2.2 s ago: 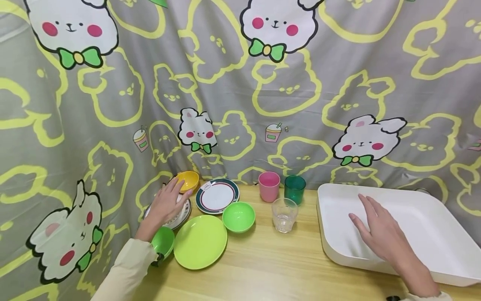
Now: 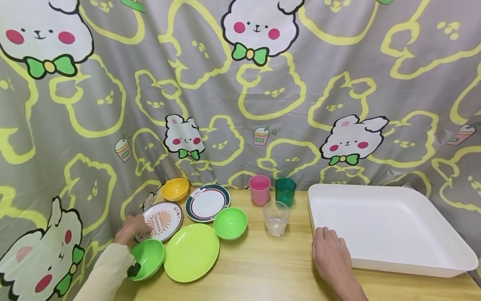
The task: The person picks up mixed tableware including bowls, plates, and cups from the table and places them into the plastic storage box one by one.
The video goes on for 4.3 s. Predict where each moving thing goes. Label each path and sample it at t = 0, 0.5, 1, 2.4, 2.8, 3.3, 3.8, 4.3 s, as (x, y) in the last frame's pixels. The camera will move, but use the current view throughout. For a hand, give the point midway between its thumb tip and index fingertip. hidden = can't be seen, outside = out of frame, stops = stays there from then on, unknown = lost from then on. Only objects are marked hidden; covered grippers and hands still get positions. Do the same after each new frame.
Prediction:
white plate with orange sunburst: (159, 222) (159, 222) (156, 219) (160, 206) (171, 199) (189, 190) (205, 188) (229, 190)
left hand: (144, 230) (139, 227) (134, 219) (136, 203) (147, 196) (164, 188) (181, 185) (204, 186)

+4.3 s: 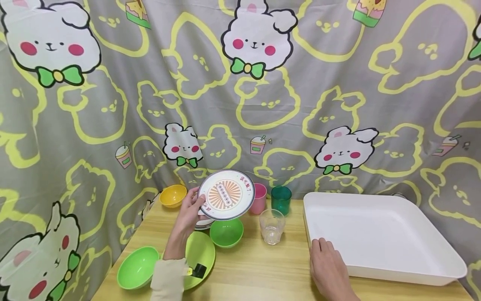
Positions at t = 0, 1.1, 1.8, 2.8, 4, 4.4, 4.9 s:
white plate with orange sunburst: (226, 195) (254, 197) (269, 205) (276, 211) (297, 209) (319, 207) (345, 210)
left hand: (202, 192) (229, 193) (244, 198) (252, 202) (248, 212) (236, 213) (215, 216)
right hand: (314, 255) (315, 255) (312, 241) (300, 206) (320, 198) (345, 195) (373, 197)

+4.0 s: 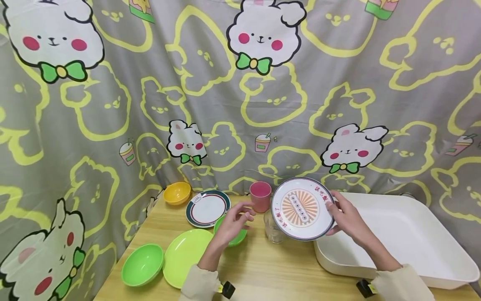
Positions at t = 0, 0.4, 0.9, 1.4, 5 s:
white plate with orange sunburst: (303, 209) (326, 207) (353, 210) (371, 215) hidden
left hand: (253, 211) (241, 212) (219, 214) (199, 223) (175, 229)
right hand: (327, 198) (353, 195) (382, 198) (393, 201) unknown

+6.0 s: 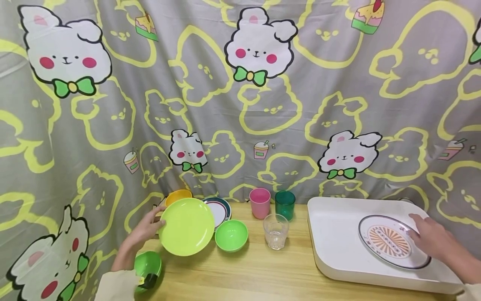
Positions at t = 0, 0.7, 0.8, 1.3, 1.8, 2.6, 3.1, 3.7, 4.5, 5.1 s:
lime green plate: (186, 227) (198, 210) (201, 208) (206, 199) (214, 192) (235, 196) (243, 197) (255, 201) (272, 211) (275, 214)
left hand: (166, 217) (176, 208) (178, 207) (184, 202) (192, 195) (212, 198) (220, 199) (232, 202) (249, 209) (252, 211)
right hand: (416, 225) (402, 216) (399, 214) (391, 209) (384, 202) (361, 196) (344, 194) (317, 199) (300, 205) (298, 210)

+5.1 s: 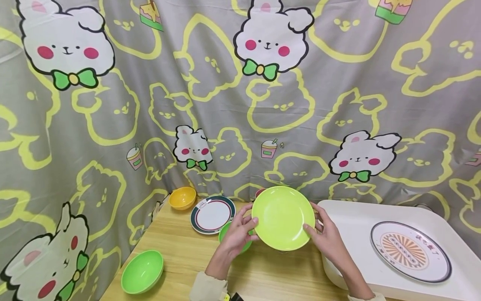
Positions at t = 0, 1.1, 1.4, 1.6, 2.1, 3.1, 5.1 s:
lime green plate: (283, 217) (296, 216) (311, 213) (318, 213) (349, 212) (392, 225) hidden
left hand: (259, 214) (243, 207) (218, 203) (212, 205) (199, 209) (195, 221) (179, 214)
right hand: (308, 215) (324, 210) (339, 208) (346, 206) (376, 201) (411, 204) unknown

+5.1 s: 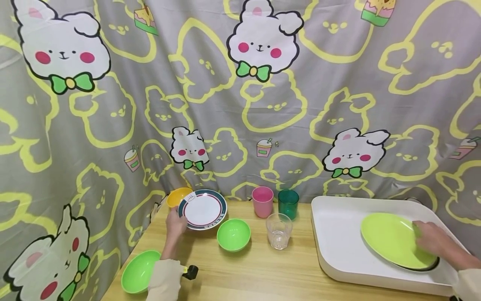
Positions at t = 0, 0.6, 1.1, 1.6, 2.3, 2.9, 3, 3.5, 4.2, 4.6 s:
white plate with teal rim: (202, 209) (199, 207) (200, 204) (204, 202) (213, 199) (225, 202) (227, 202) (241, 203) (259, 207) (270, 210)
left hand: (177, 214) (174, 212) (176, 210) (181, 206) (189, 201) (201, 202) (203, 202) (216, 201) (233, 203) (244, 205)

